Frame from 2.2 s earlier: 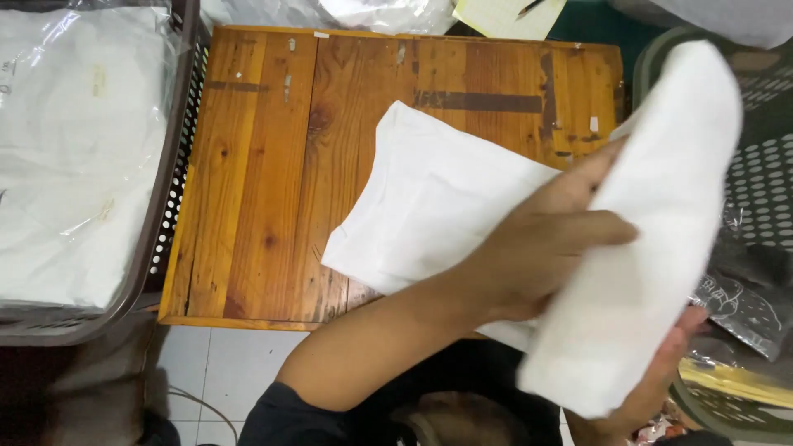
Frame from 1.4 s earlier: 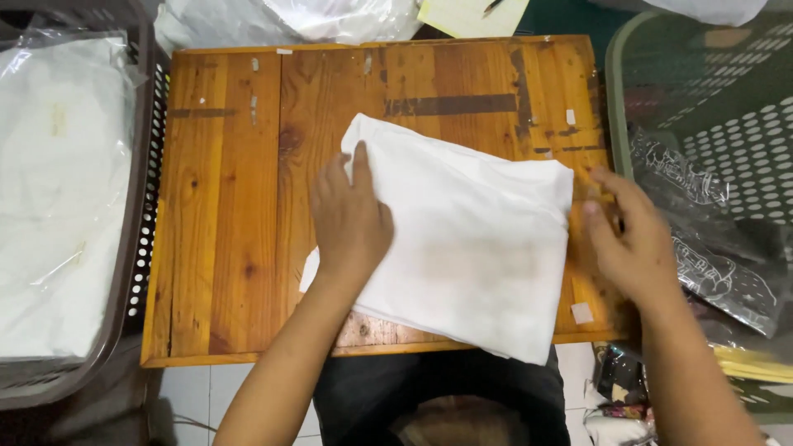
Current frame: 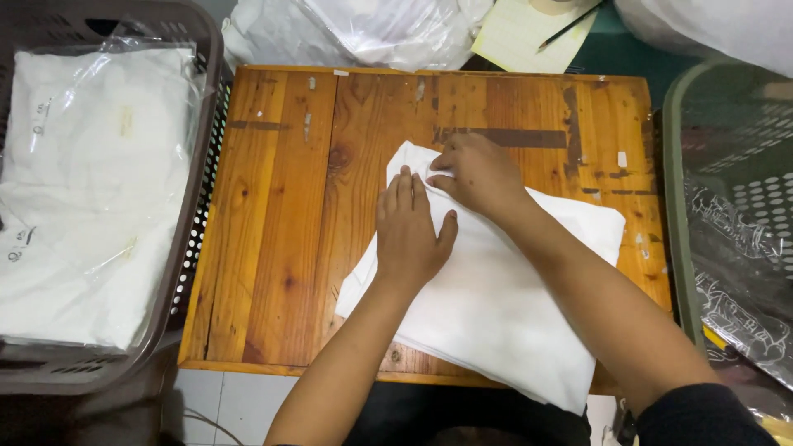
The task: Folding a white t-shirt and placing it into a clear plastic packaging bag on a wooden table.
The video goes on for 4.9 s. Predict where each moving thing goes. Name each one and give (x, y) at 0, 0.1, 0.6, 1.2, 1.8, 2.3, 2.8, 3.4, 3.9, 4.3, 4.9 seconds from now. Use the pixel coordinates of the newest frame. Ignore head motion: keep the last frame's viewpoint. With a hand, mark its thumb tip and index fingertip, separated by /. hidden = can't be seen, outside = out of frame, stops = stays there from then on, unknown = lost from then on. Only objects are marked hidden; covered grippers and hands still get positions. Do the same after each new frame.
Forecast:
white t-shirt: (486, 273) (484, 273) (476, 270) (476, 272) (476, 272) (490, 273) (492, 272) (484, 269) (488, 276) (472, 273) (474, 255)
left hand: (453, 211)/(417, 179) (451, 212)/(415, 179) (447, 212)/(412, 179) (447, 212)/(411, 177) (446, 214)/(411, 175) (452, 146)/(446, 157) (449, 145)/(432, 153) (429, 173)/(417, 117) (454, 297)/(418, 243) (421, 324)/(361, 281) (425, 321)/(426, 276)
right hand: (436, 179)/(437, 169) (433, 178)/(436, 168) (429, 173)/(431, 168) (448, 144)/(443, 149) (502, 131)/(507, 137) (611, 210)/(612, 209) (611, 202)/(608, 208) (606, 202)/(603, 206) (447, 210)/(437, 168) (418, 173)/(405, 134) (501, 347)/(514, 288)

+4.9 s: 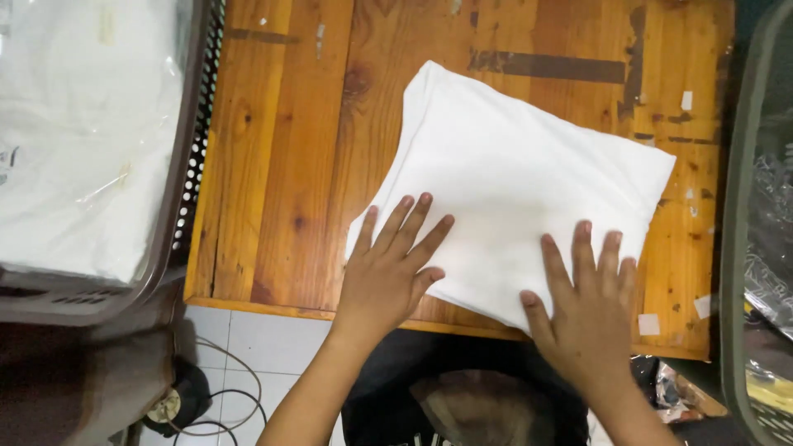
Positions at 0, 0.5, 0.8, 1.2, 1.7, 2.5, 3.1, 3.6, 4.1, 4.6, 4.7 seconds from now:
white t-shirt: (506, 201) (524, 216) (514, 218) (510, 217) (518, 212) (539, 213) (530, 213) (510, 209) (546, 213) (517, 219) (520, 217)
left hand: (444, 270)/(450, 222) (465, 262)/(438, 199) (534, 164)/(534, 121) (517, 128)/(498, 87) (500, 123)/(475, 75) (675, 160)/(646, 140) (687, 151)/(656, 162) (681, 141)/(655, 150) (624, 112)/(617, 99) (479, 128)/(469, 82) (477, 186)/(466, 130)
right hand: (525, 302)/(547, 240) (602, 303)/(632, 244) (644, 161)/(658, 140) (659, 133)/(662, 159) (592, 219)/(633, 177) (528, 331)/(550, 275) (515, 323)/(544, 269) (509, 319)/(536, 273) (590, 301)/(616, 225) (597, 192)/(645, 143) (574, 233)/(616, 175)

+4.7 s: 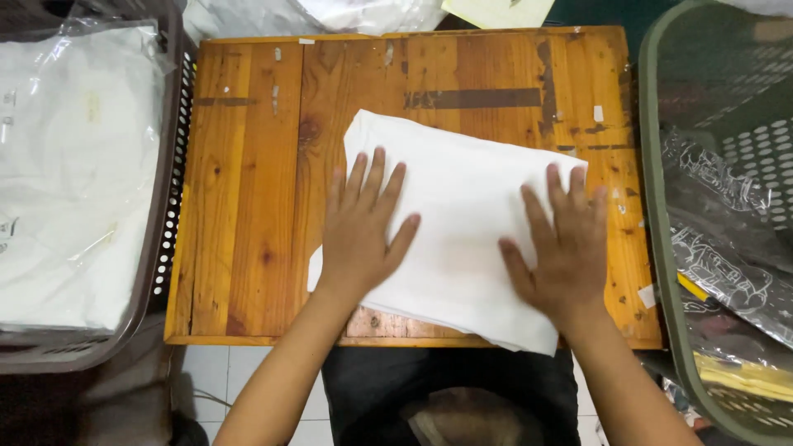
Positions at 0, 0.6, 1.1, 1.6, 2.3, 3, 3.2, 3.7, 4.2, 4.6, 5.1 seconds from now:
white t-shirt: (452, 230) (451, 259) (434, 328) (431, 407) outside outside (414, 263) (408, 165) (404, 135) (393, 125) (377, 143)
left hand: (411, 207)/(395, 161) (360, 245)/(330, 244) (330, 293)/(338, 277) (315, 295)/(310, 284) outside (269, 368)/(254, 333) (293, 119)/(260, 94) (379, 224)/(368, 171) (384, 231)/(382, 175) (376, 227)/(382, 175) (367, 253)/(371, 200)
right hand: (502, 239)/(527, 185) (383, 345)/(385, 288) (390, 352)/(367, 324) outside/(399, 441) outside (559, 359)/(543, 291) (533, 153)/(532, 127) (478, 184)/(477, 149) (502, 179)/(501, 140) (479, 179)/(489, 123) (448, 223)/(450, 168)

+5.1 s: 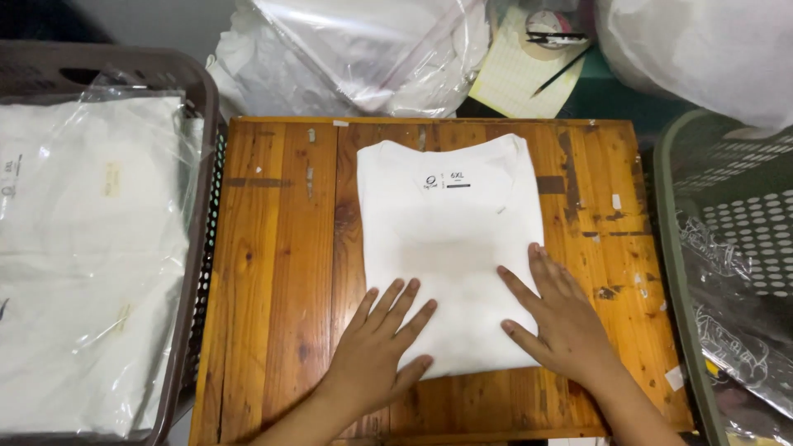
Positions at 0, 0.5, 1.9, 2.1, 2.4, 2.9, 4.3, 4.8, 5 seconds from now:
white t-shirt: (451, 258) (459, 265) (465, 256) (465, 256) (465, 256) (447, 274) (435, 281) (424, 277) (437, 279)
clear plastic packaging bag: (89, 211) (89, 211) (89, 211) (89, 211) (89, 211) (89, 211) (284, 144) (250, 141) (258, 144)
left hand: (430, 356)/(435, 303) (415, 221)/(399, 177) (456, 282)/(467, 230) (460, 280)/(469, 229) (450, 266)/(452, 219) (333, 192)/(307, 152) (351, 253)/(347, 228) (337, 231)/(329, 216) (327, 230)/(328, 226)
right hand: (507, 323)/(504, 267) (497, 207)/(507, 167) (489, 213)/(523, 161) (503, 209)/(522, 166) (493, 217)/(518, 168) (502, 212)/(519, 180) (489, 225)/(538, 204) (487, 205)/(513, 221) (500, 209)/(530, 225)

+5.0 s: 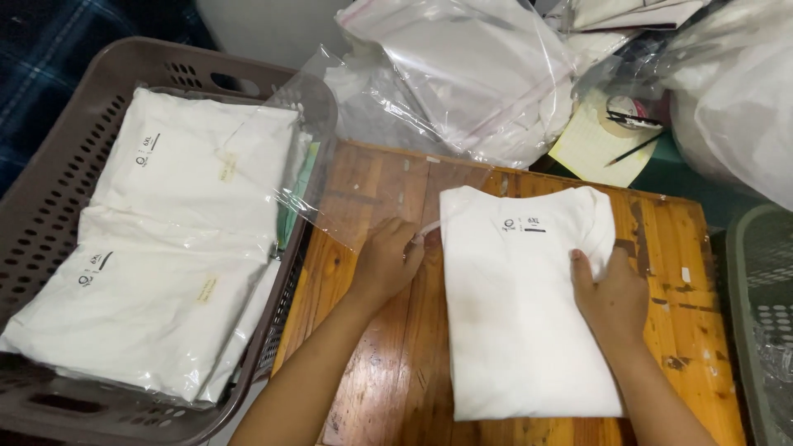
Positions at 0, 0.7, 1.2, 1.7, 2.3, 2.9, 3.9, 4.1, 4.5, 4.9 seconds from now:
white t-shirt: (530, 304) (547, 391) (541, 358) (551, 346) (563, 332) (573, 335) (569, 329) (569, 326) (556, 316) (533, 324)
clear plastic packaging bag: (357, 159) (422, 182) (433, 163) (435, 171) (447, 171) (443, 166) (452, 158) (453, 153) (451, 148) (449, 149)
left hand: (419, 243)/(419, 240) (448, 265)/(444, 268) (458, 280)/(474, 265) (460, 277)/(474, 263) (437, 274)/(457, 241) (435, 272)/(415, 254) (437, 264)/(429, 255) (440, 268)/(435, 255) (428, 260)/(424, 234) (424, 270)/(423, 228)
right hand: (581, 254)/(606, 275) (534, 343)/(551, 345) (541, 278)/(541, 281) (562, 250)/(572, 263) (481, 339)/(509, 295) (500, 341)/(473, 297) (456, 296)/(464, 280) (459, 284)/(468, 267) (501, 298)/(502, 266) (554, 289)/(584, 277)

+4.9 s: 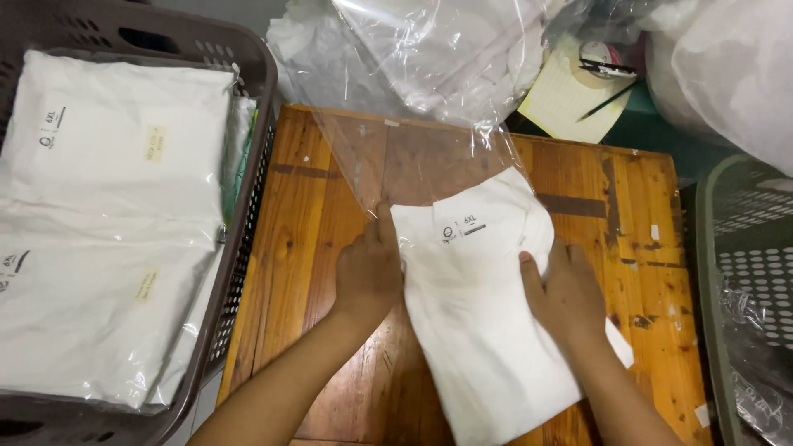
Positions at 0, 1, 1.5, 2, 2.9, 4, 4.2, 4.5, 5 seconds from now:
white t-shirt: (496, 304) (433, 332) (434, 327) (436, 326) (435, 326) (430, 333) (431, 333) (435, 331) (440, 334)
clear plastic packaging bag: (409, 109) (441, 113) (453, 114) (450, 114) (448, 114) (442, 116) (440, 114) (441, 116) (450, 114)
left hand: (383, 248)/(379, 202) (359, 231)/(356, 182) (362, 235)/(355, 178) (359, 238)/(357, 183) (365, 235)/(365, 182) (363, 236)/(357, 189) (366, 235)/(354, 190) (365, 248)/(348, 168) (460, 218)/(470, 214)
right hand: (521, 260)/(552, 243) (532, 242)/(528, 232) (530, 251)/(522, 239) (505, 275)/(505, 251) (498, 254)/(503, 239) (499, 252)/(504, 242) (497, 261)/(498, 243) stops

